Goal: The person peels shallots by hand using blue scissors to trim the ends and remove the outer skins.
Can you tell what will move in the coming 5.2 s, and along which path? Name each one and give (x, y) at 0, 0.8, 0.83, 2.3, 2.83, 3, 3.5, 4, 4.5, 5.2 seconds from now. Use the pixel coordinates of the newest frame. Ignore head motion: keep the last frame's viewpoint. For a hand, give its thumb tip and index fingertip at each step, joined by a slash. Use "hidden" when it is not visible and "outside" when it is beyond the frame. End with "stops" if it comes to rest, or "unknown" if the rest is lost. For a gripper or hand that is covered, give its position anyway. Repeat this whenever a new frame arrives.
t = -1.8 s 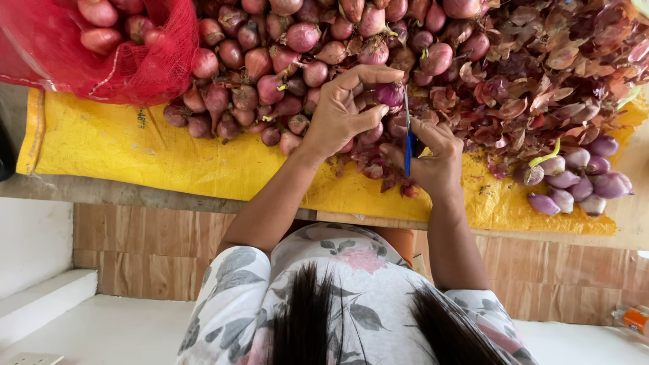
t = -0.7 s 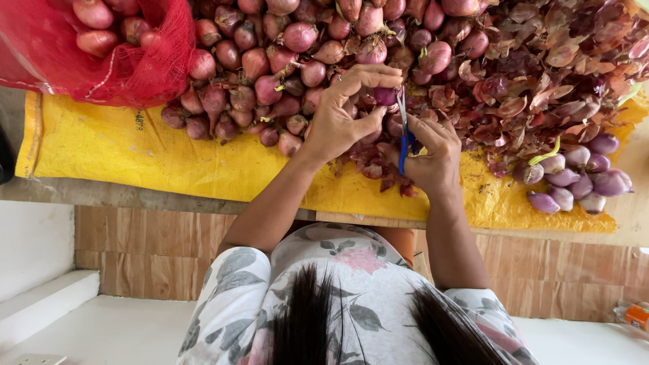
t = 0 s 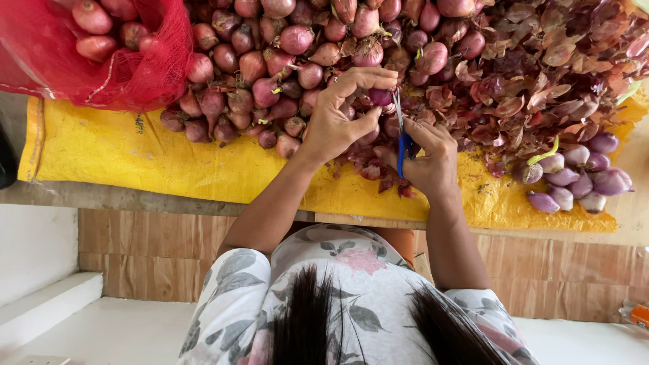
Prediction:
blue-handled scissors: (402, 132) (402, 129) (401, 129) (404, 127) (409, 128) (415, 124) (421, 135) (413, 132) (408, 129) (414, 132)
small purple shallot: (380, 95) (381, 94) (381, 94) (382, 96) (390, 95) (392, 97) (385, 90) (395, 94) (390, 88) (393, 85)
left hand: (381, 110)/(393, 87) (391, 107)/(389, 86) (391, 107)/(389, 87) (391, 109)/(388, 90) (392, 109)/(389, 96) (392, 116)/(384, 98) (385, 105)/(367, 83) (397, 110)/(392, 71) (390, 102)/(383, 75) (387, 101)/(393, 67)
right hand: (378, 151)/(397, 120) (377, 142)/(397, 117) (377, 140)/(397, 118) (379, 141)/(403, 117) (387, 128)/(409, 121) (390, 128)/(412, 121) (391, 156)/(399, 130) (377, 152)/(393, 134) (376, 145)/(402, 119) (385, 162)/(393, 138)

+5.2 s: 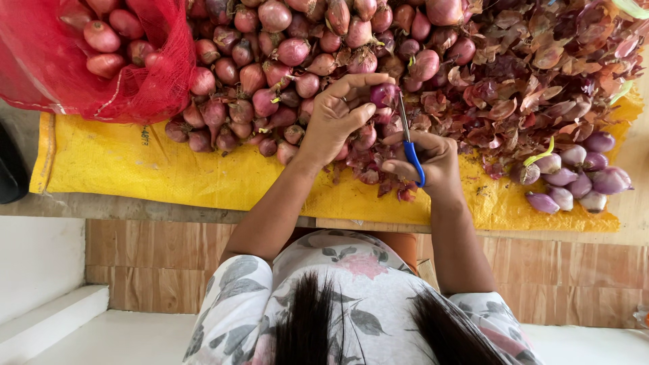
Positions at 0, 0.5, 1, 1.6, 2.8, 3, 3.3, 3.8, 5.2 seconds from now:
left hand: (379, 110)/(384, 78) (384, 110)/(376, 81) (377, 114)/(374, 78) (383, 115)/(390, 89) (378, 115)/(381, 91) (380, 113)/(382, 90) (379, 112)/(384, 101) (383, 110)/(376, 101) (385, 114)/(385, 108)
right hand: (381, 169)/(388, 145) (374, 145)/(397, 122) (377, 157)/(386, 138) (377, 146)/(399, 122) (377, 151)/(394, 127) (375, 147)/(394, 121) (383, 133)/(404, 128) (384, 142)/(401, 129) (380, 145)/(397, 135)

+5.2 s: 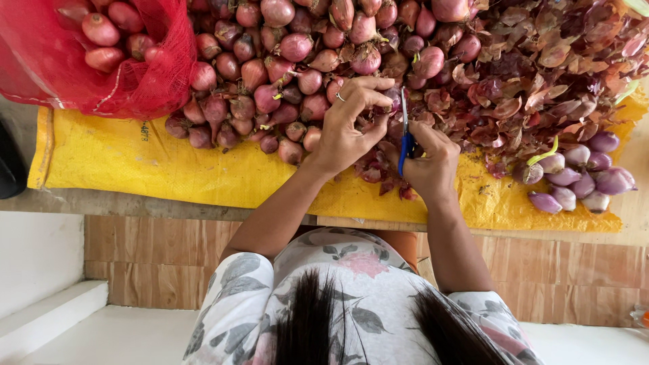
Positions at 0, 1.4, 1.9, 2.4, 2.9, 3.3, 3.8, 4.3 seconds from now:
left hand: (389, 111)/(390, 104) (393, 114)/(382, 88) (386, 115)/(380, 92) (386, 112)/(385, 103) (389, 110)/(392, 104) (384, 105)/(386, 98) (389, 109)/(390, 95) (383, 114)/(421, 102)
right hand: (383, 142)/(400, 132) (373, 157)/(396, 131) (373, 154)/(392, 134) (373, 155)/(390, 132) (375, 148)/(401, 126) (397, 133)/(407, 124) (389, 137)/(405, 128) (390, 132)/(412, 123)

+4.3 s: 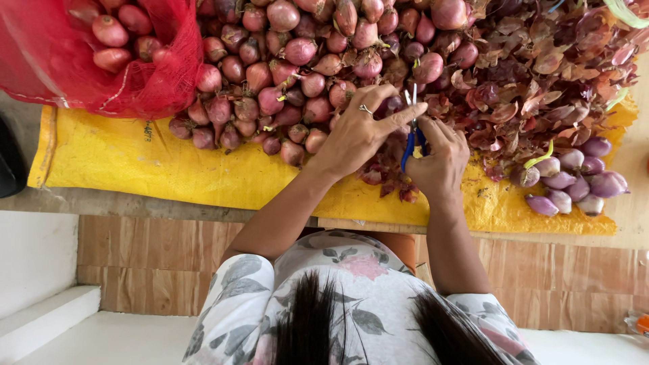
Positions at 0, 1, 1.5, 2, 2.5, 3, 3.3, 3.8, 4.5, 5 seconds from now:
blue-handled scissors: (414, 127) (415, 153) (415, 154) (436, 146) (421, 148) (419, 150) (430, 146) (424, 152) stops
small purple shallot: (387, 105) (396, 116) (391, 112) (405, 110) (398, 107) (402, 112) (401, 115) (407, 112) stops
left hand: (385, 118)/(422, 105) (398, 127)/(396, 104) (385, 115)/(389, 97) (401, 113)/(411, 94) (391, 111)/(397, 94) (405, 121)/(406, 98) (400, 122)/(404, 99) (402, 125)/(402, 95) (404, 129)/(401, 100) (407, 130)/(401, 105)
right hand: (392, 135)/(413, 126) (387, 167)/(406, 147) (390, 180)/(397, 159) (407, 171)/(414, 146) (385, 170)/(406, 139) (412, 153)/(418, 142) (409, 154)/(427, 142) (398, 160)/(423, 142) (391, 170)/(416, 146) (391, 172)/(412, 148)

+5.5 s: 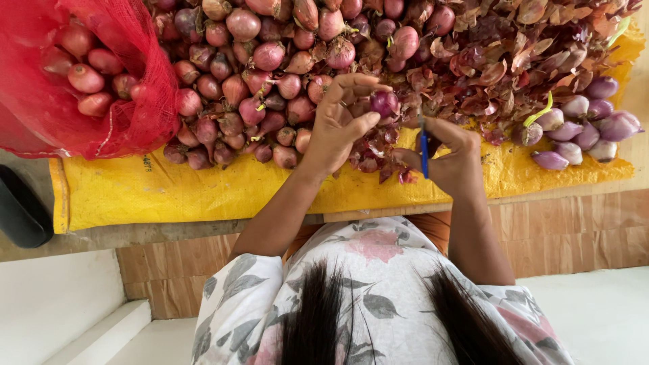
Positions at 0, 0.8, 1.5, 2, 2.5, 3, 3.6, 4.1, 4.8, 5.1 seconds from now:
small purple shallot: (384, 103) (388, 108) (389, 111) (387, 112) (390, 115) (390, 112) (389, 111) (394, 113) stops
left hand: (379, 116)/(372, 85) (373, 107)/(383, 97) (375, 111)/(380, 98) (374, 109)/(382, 101) (377, 114)/(384, 101) (383, 114)/(386, 96) (385, 119)/(382, 99) (383, 119)/(378, 97) (379, 109)/(390, 95) (382, 111)/(381, 97)
right hand: (390, 153)/(404, 126) (405, 146)/(416, 123) (407, 156)/(414, 136) (395, 164)/(415, 134) (411, 145)/(424, 129) (402, 163)/(421, 135) (408, 144)/(420, 133) (398, 164)/(419, 135) (401, 162)/(418, 132) (393, 159)/(420, 130)

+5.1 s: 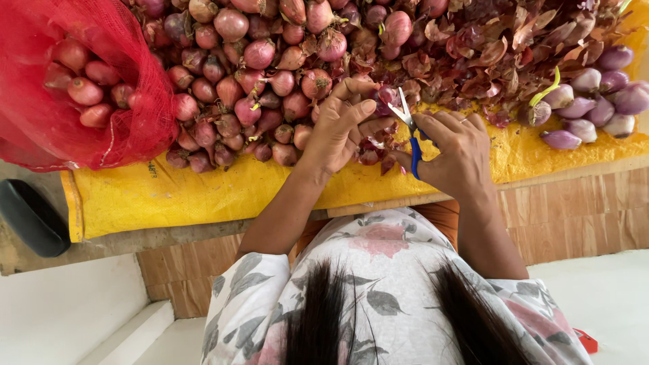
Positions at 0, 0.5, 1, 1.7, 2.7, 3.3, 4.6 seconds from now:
blue-handled scissors: (413, 132) (416, 135) (413, 133) (414, 131) (414, 132) (407, 125) (422, 87)
small purple shallot: (385, 99) (383, 98) (379, 100) (374, 103) (374, 101) (370, 98) (371, 95)
left hand: (373, 103)/(372, 89) (378, 108)/(373, 87) (381, 107)/(370, 91) (378, 108)/(365, 94) (383, 112)/(368, 89) (375, 106)/(360, 88) (365, 103)/(367, 77)
right hand: (389, 151)/(413, 119) (398, 153)/(412, 129) (421, 142)/(412, 123) (414, 129)/(416, 123) (409, 131)/(415, 123) (426, 127)/(408, 117) (419, 95)/(426, 87)

